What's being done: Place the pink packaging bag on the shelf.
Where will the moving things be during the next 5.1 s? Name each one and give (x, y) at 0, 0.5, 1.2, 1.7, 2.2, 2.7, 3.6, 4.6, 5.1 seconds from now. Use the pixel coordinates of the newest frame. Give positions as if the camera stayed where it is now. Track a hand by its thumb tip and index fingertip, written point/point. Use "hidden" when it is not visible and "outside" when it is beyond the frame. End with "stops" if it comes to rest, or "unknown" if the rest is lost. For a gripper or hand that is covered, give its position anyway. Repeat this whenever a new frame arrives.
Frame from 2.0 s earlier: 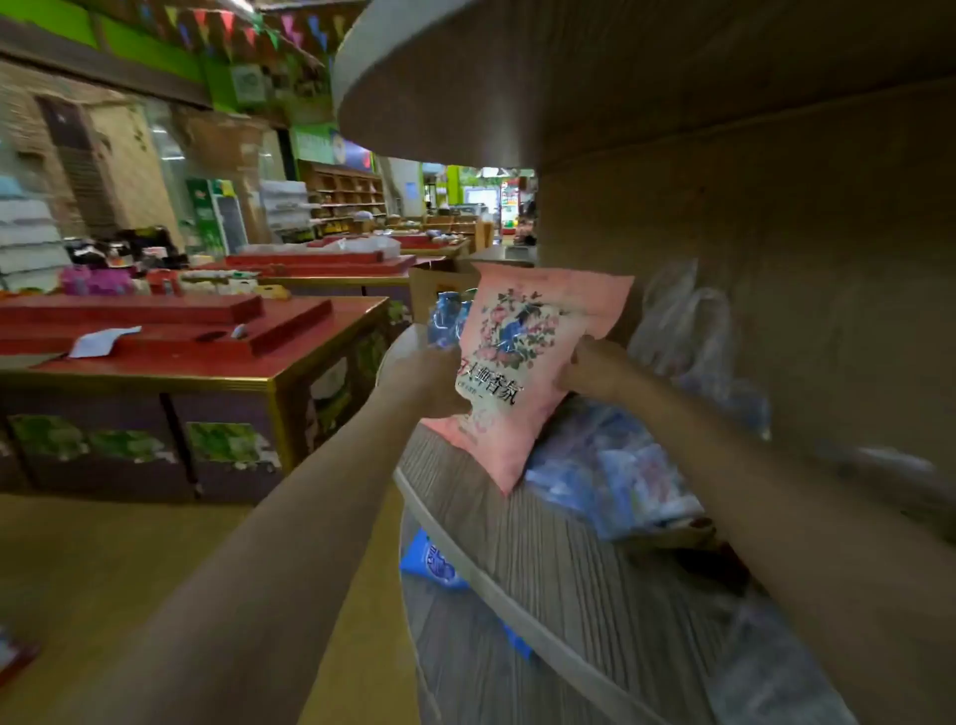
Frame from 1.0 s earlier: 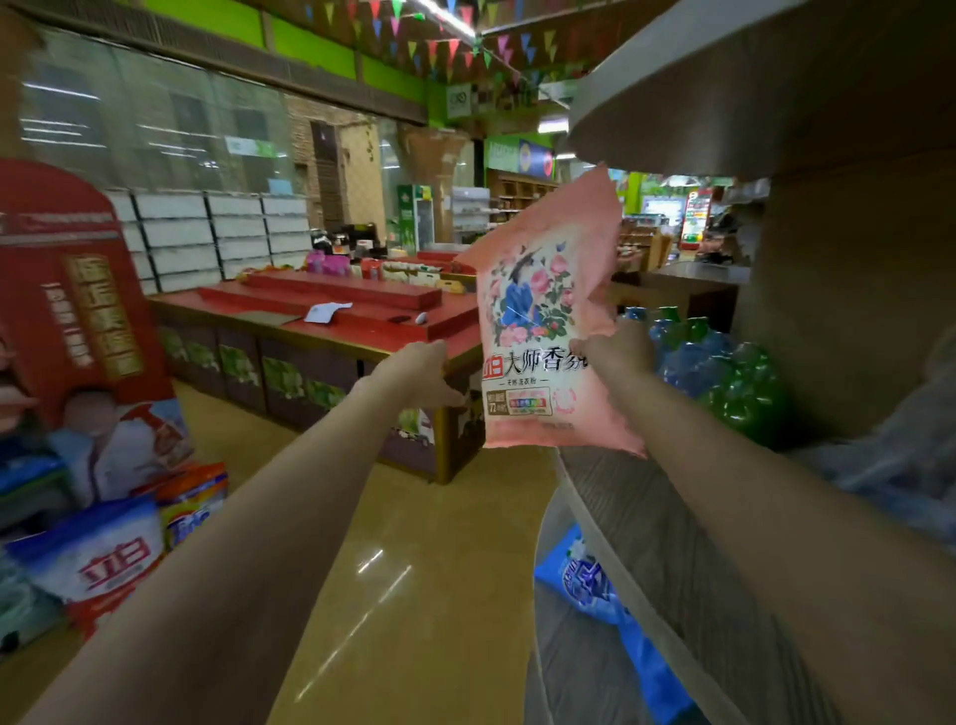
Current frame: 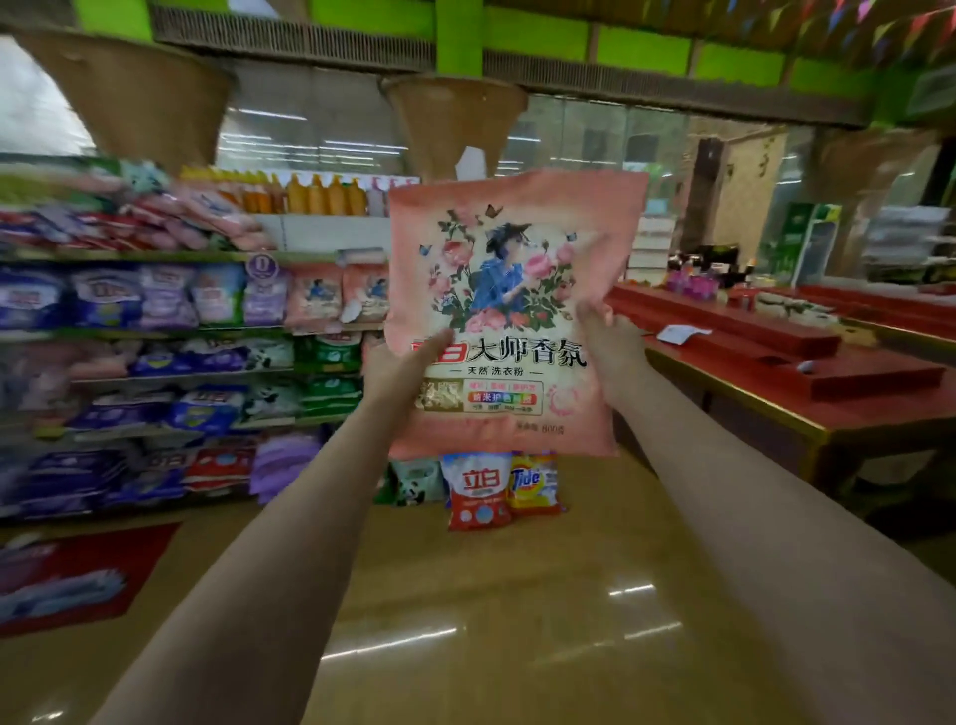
pink floral detergent bag: (508, 311) (430, 244) (371, 256) (359, 248) (343, 252) (336, 253) (366, 236) (429, 224) (445, 228)
left hand: (457, 335)/(436, 348) (391, 250)/(373, 273) (322, 248)/(317, 267) (318, 236)/(317, 253) (307, 243)/(302, 257) (300, 240)/(299, 252) (335, 226)/(334, 235) (399, 219)/(401, 224) (416, 225)/(420, 231)
right hand: (575, 297)/(580, 314) (481, 254)/(489, 268) (411, 245)/(422, 267) (395, 241)/(397, 253) (373, 241)/(375, 255) (357, 241)/(364, 253) (376, 227)/(383, 241) (431, 234)/(435, 231) (449, 236)/(455, 233)

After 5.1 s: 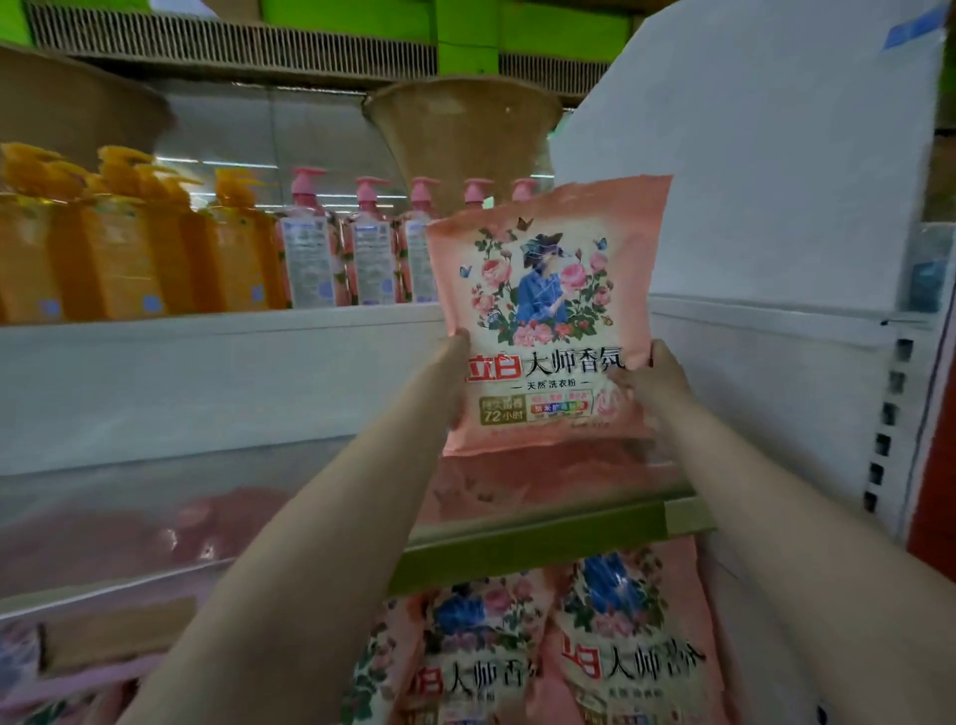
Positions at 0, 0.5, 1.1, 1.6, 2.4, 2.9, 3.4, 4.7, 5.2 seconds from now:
pink floral detergent bag: (547, 317) (537, 314) (533, 312) (517, 316) stops
left hand: (462, 330)/(483, 357) (474, 368)/(465, 354) (450, 404)/(448, 399) (327, 456)/(316, 442) outside unknown
right hand: (606, 368)/(623, 349) (586, 358)/(599, 342) (595, 400)/(608, 407) (463, 438)/(468, 414) outside outside outside outside outside

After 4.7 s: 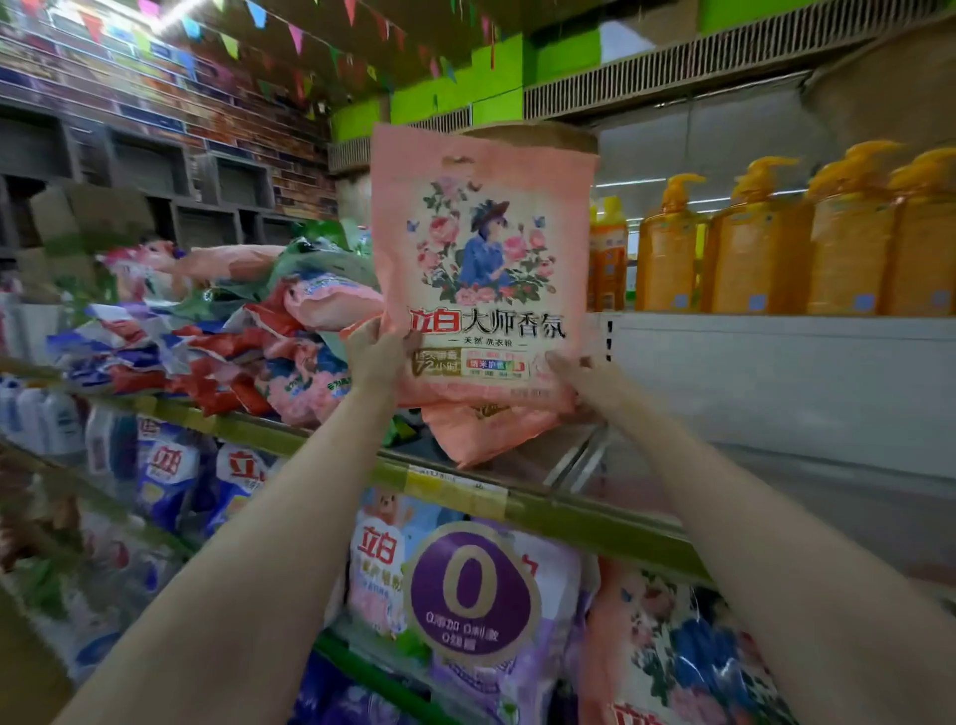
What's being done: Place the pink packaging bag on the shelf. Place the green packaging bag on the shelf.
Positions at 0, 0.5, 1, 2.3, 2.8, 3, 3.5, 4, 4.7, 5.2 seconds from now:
pink floral detergent bag: (481, 272) (481, 309) (793, 336) outside outside outside outside stops
left hand: (417, 339)/(417, 322) (397, 381)/(399, 363) (616, 417)/(626, 404) outside outside outside outside outside/(947, 449) (338, 475)/(334, 446) (337, 480)/(330, 459)
right hand: (540, 352)/(555, 364) (560, 413)/(578, 406) outside outside outside outside outside outside (519, 482)/(523, 402) (453, 471)/(482, 416)

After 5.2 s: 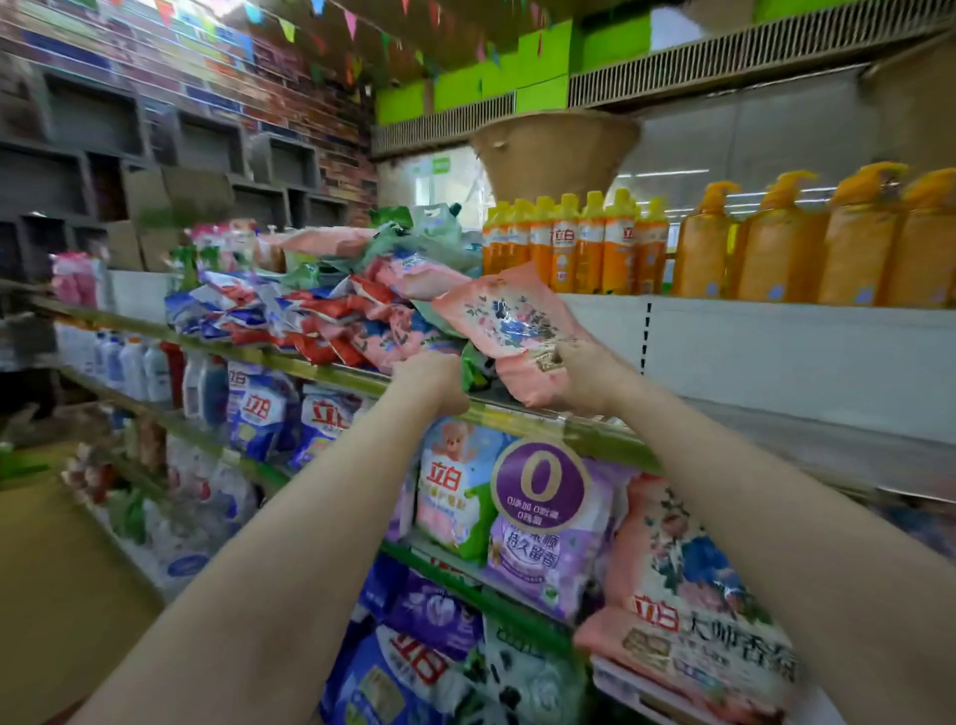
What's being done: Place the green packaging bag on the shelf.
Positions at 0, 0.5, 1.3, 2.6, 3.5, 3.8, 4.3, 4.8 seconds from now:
pink floral detergent bag: (515, 330) (525, 334) (557, 312) outside outside outside outside outside
left hand: (456, 396)/(447, 384) (543, 368)/(519, 381) (555, 332)/(524, 338) outside outside outside outside outside
right hand: (534, 396)/(553, 362) (605, 367)/(605, 346) (651, 366)/(660, 359) outside outside outside outside outside

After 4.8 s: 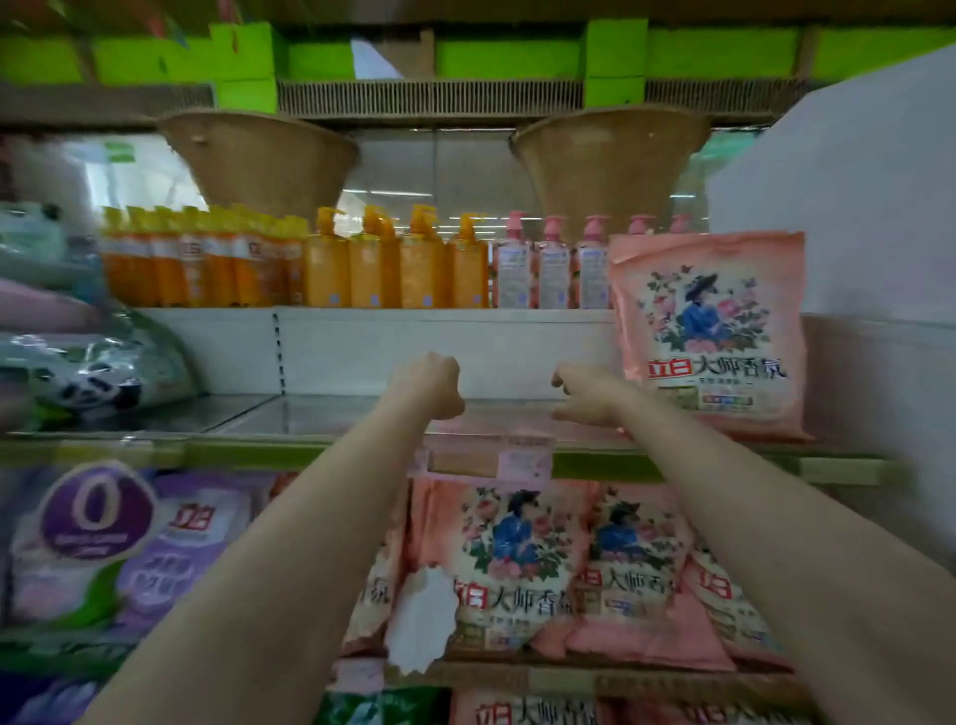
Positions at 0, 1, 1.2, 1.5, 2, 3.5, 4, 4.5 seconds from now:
left hand: (448, 395)/(442, 379) outside outside outside outside outside unknown
right hand: (547, 408)/(553, 379) outside outside outside/(13, 337) (24, 355)/(46, 326) outside outside outside

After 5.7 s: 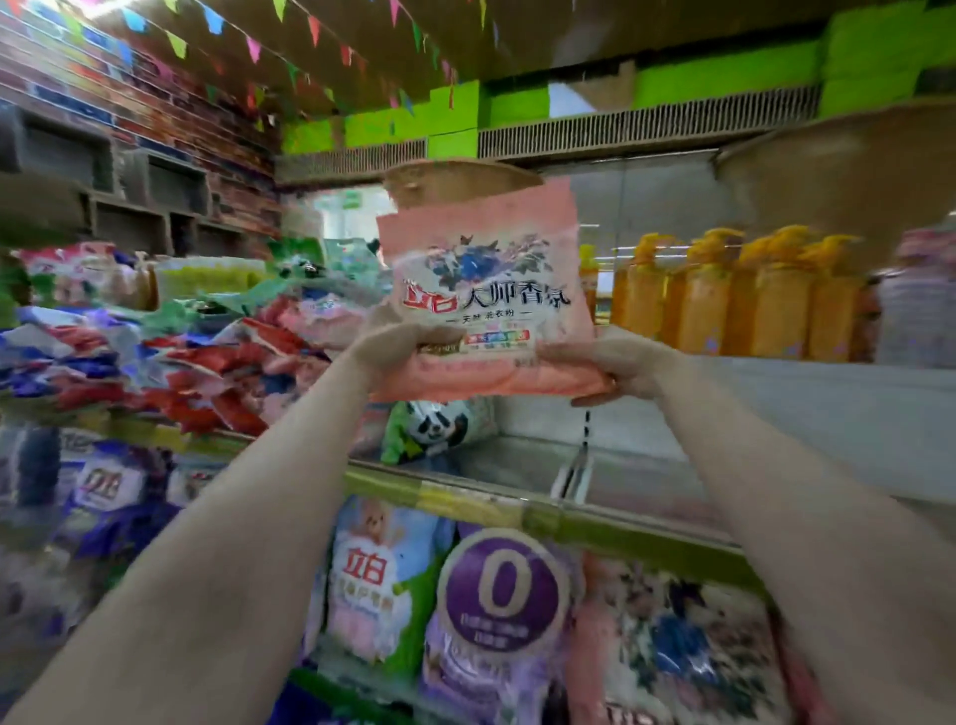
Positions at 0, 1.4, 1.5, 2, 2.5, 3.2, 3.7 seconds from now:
pink floral detergent bag: (487, 296) outside outside outside outside outside outside
left hand: (466, 338)/(457, 329) outside outside outside outside outside outside
right hand: (535, 351)/(543, 352) outside outside outside outside outside outside

